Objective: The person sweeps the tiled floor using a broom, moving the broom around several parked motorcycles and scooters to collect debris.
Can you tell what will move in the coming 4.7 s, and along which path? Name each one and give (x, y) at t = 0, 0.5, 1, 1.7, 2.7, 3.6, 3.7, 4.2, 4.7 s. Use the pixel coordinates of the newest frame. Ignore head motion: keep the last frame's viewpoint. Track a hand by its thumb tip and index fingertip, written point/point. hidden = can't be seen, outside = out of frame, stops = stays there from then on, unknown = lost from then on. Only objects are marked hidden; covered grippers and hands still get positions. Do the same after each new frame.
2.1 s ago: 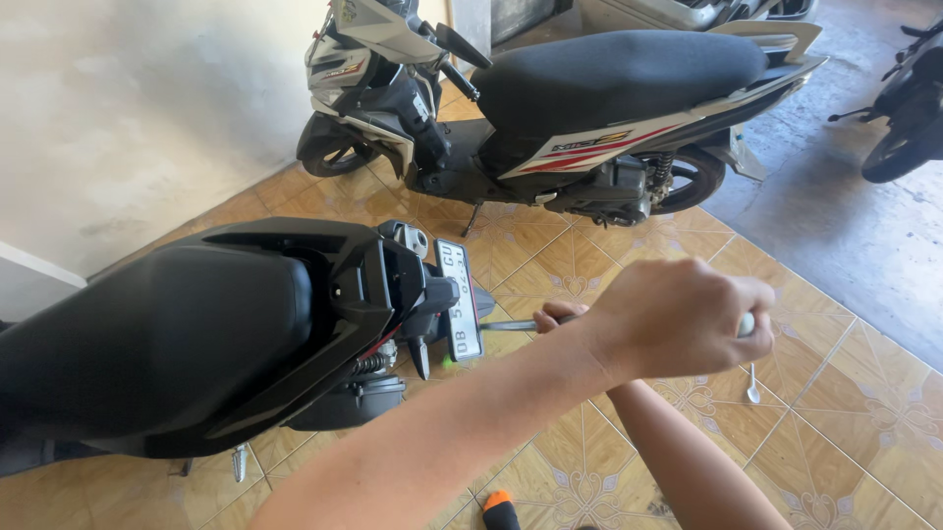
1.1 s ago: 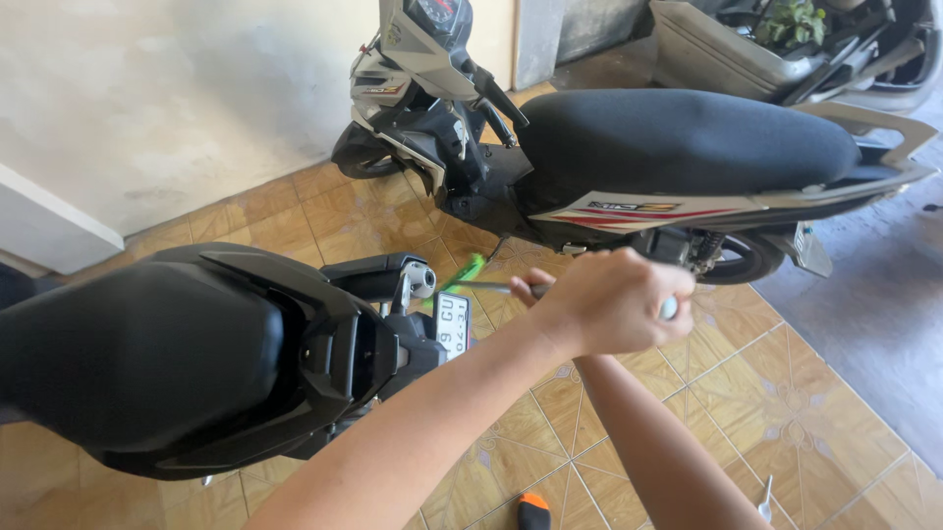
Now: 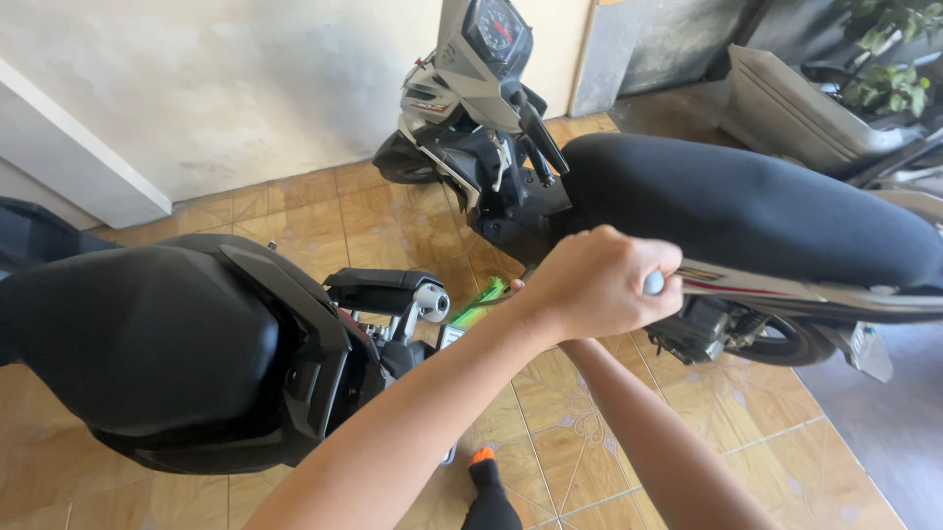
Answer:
broom with green head and grey handle: (525, 293) (536, 242) (375, 107) (264, 104) (150, 33) outside (74, 1) outside outside
left hand: (682, 279)/(660, 287) (570, 122)/(552, 141) outside (282, 45)/(279, 56) outside outside outside outside outside
right hand: (520, 295)/(521, 283) (521, 266)/(523, 251) (369, 150)/(361, 139) (290, 101)/(287, 115) (178, 66)/(180, 77) (100, 32)/(96, 41) (114, 22)/(110, 34) outside outside/(105, 14)

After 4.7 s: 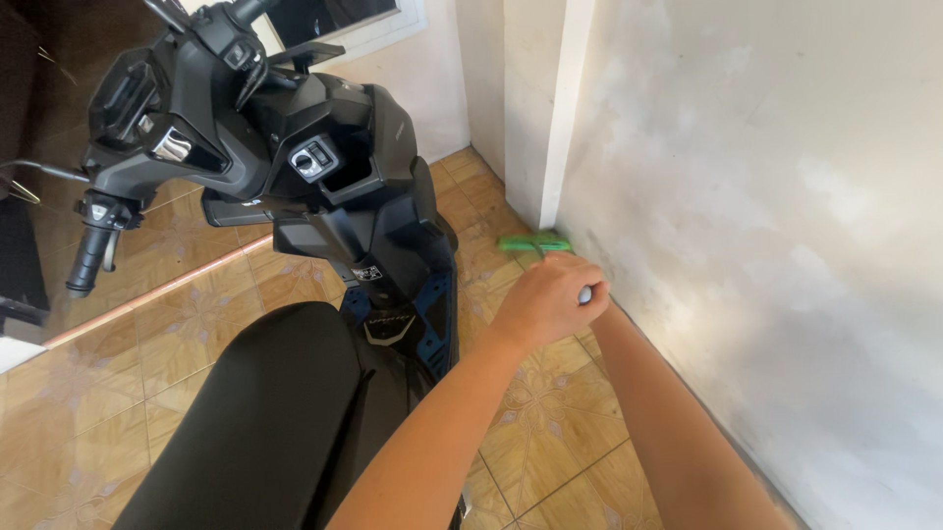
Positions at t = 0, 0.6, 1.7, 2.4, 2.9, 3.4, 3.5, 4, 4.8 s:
broom with green head and grey handle: (551, 265) (609, 346) (554, 351) (566, 522) (513, 422) (566, 396) (563, 417) (534, 305) (631, 508)
left hand: (604, 288)/(594, 291) (715, 280)/(680, 309) (643, 328)/(606, 348) (723, 522)/(671, 528) (593, 501)/(577, 495) (591, 405)/(583, 405) (594, 394)/(582, 407) (560, 350)/(550, 348) outside
right hand: (607, 275)/(583, 285) (573, 311)/(600, 273) (530, 327)/(529, 294) (555, 444)/(564, 429) (523, 378)/(525, 363) (543, 361)/(552, 353) (536, 375)/(548, 363) (509, 308)/(524, 314) (586, 471)/(595, 466)

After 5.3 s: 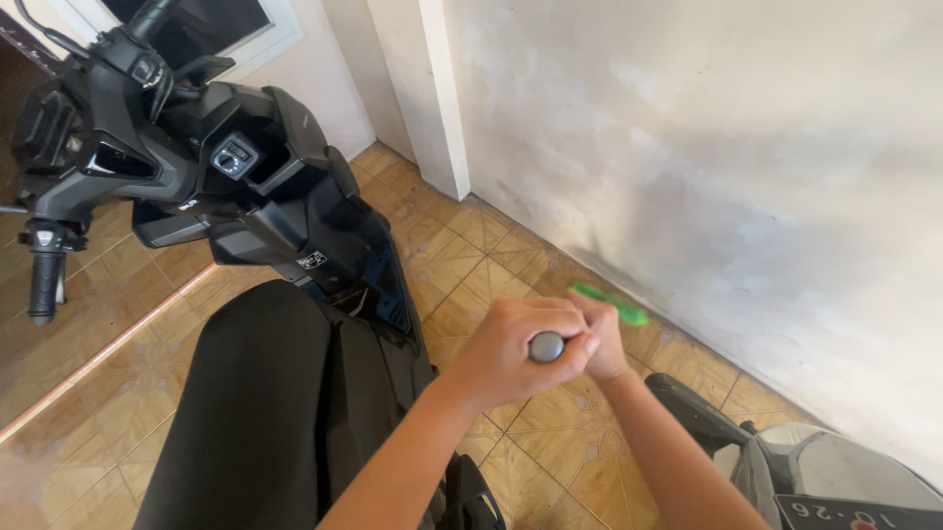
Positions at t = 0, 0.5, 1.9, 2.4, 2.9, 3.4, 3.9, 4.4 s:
broom with green head and grey handle: (582, 324) (586, 357) (567, 269) (527, 329) (468, 211) (454, 270) (410, 297) (526, 411)
left hand: (585, 350)/(571, 357) (608, 326)/(586, 346) (592, 281)/(579, 293) (511, 241)/(485, 272) (470, 207)/(459, 219) (416, 164)/(407, 191) (456, 296)/(447, 304) (567, 328)/(544, 358)
right hand: (551, 327)/(560, 326) (561, 343)/(574, 329) (549, 277)/(555, 276) (510, 329)/(524, 334) (463, 232)/(465, 227) (448, 283)/(454, 276) (443, 292)/(429, 299) (497, 370)/(503, 383)

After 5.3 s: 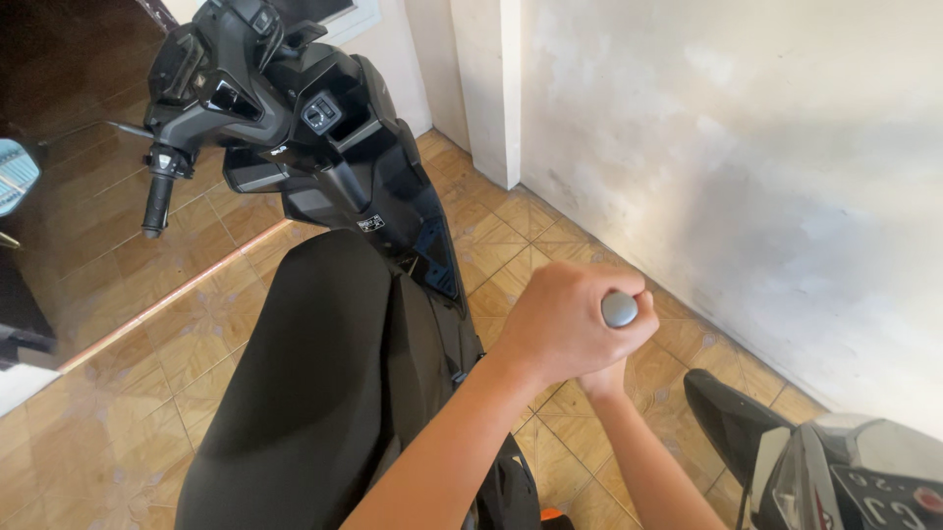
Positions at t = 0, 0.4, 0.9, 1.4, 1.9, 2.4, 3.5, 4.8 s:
broom with green head and grey handle: (600, 353) (653, 327) (654, 303) (715, 291) (697, 305) (700, 272) (680, 279) (628, 347)
left hand: (645, 303)/(622, 318) (720, 288)/(687, 310) (694, 269)/(680, 281) (778, 258)/(748, 278) (751, 254)/(726, 269) (758, 232)/(732, 252) (714, 276)/(696, 284) (685, 269)/(667, 289)
right hand: (564, 326)/(587, 302) (629, 287)/(621, 276) (623, 304)/(626, 301) (705, 272)/(687, 278) (660, 300)/(665, 301) (670, 257)/(668, 261) (656, 274)/(647, 276) (589, 329)/(604, 311)

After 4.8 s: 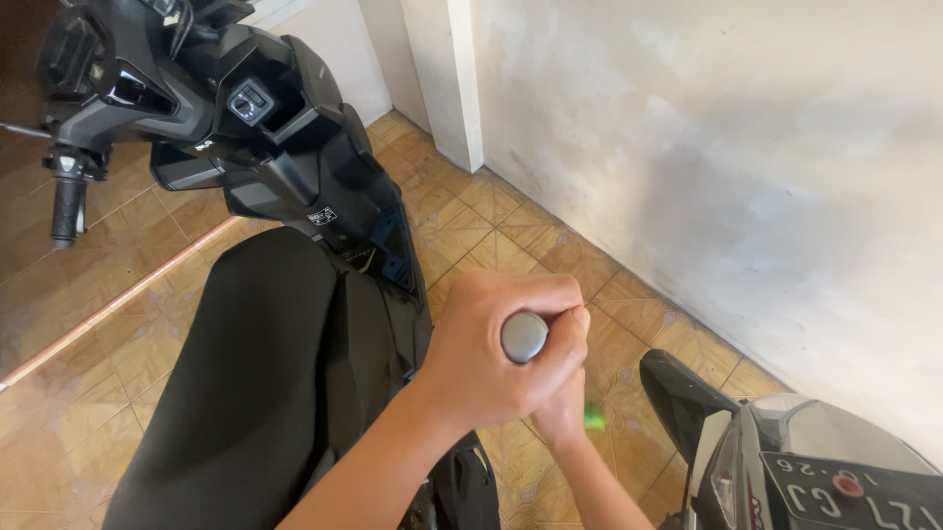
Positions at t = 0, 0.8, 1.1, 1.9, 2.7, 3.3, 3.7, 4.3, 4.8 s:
broom with green head and grey handle: (551, 380) (461, 426) outside (489, 513) (557, 438) (580, 504) outside outside outside
left hand: (578, 315)/(561, 339) (551, 434)/(531, 444) outside outside (547, 491)/(528, 494) outside outside outside outside
right hand: (525, 348)/(543, 326) (533, 417)/(502, 432) (494, 477)/(503, 441) (482, 447)/(490, 433) (545, 390)/(552, 400) (570, 433)/(577, 445) (578, 481)/(586, 496) (592, 479)/(593, 480) (522, 512)/(523, 518)

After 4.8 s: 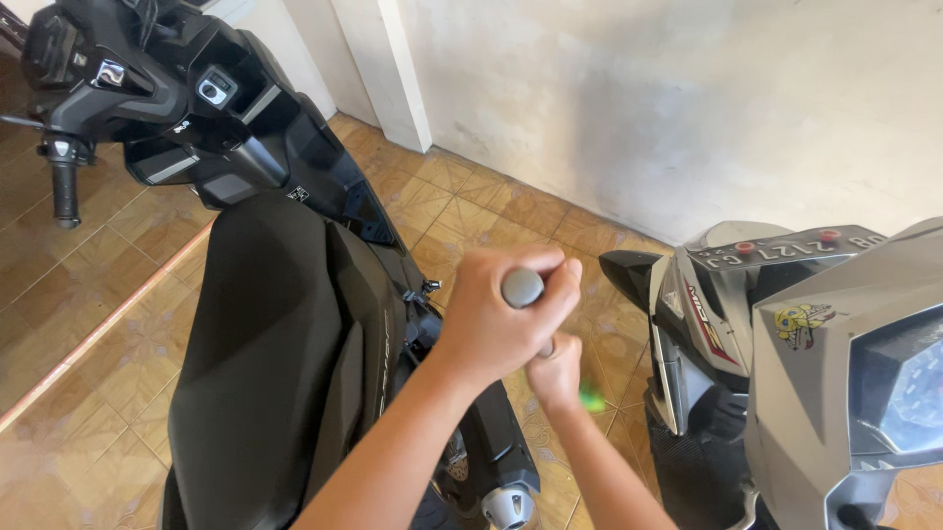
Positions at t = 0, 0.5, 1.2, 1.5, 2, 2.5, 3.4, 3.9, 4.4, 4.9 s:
broom with green head and grey handle: (548, 349) (536, 285) (539, 353) (546, 322) (499, 368) outside outside outside outside outside
left hand: (575, 272)/(555, 303) (585, 286)/(564, 305) (619, 234)/(592, 275) (615, 239)/(590, 272) (590, 390)/(572, 391) outside outside outside outside outside
right hand: (527, 337)/(530, 344) (554, 265)/(532, 275) (512, 333)/(512, 314) (547, 278)/(525, 261) (598, 361)/(569, 369) (584, 462)/(554, 467) outside (556, 498)/(560, 498) outside outside

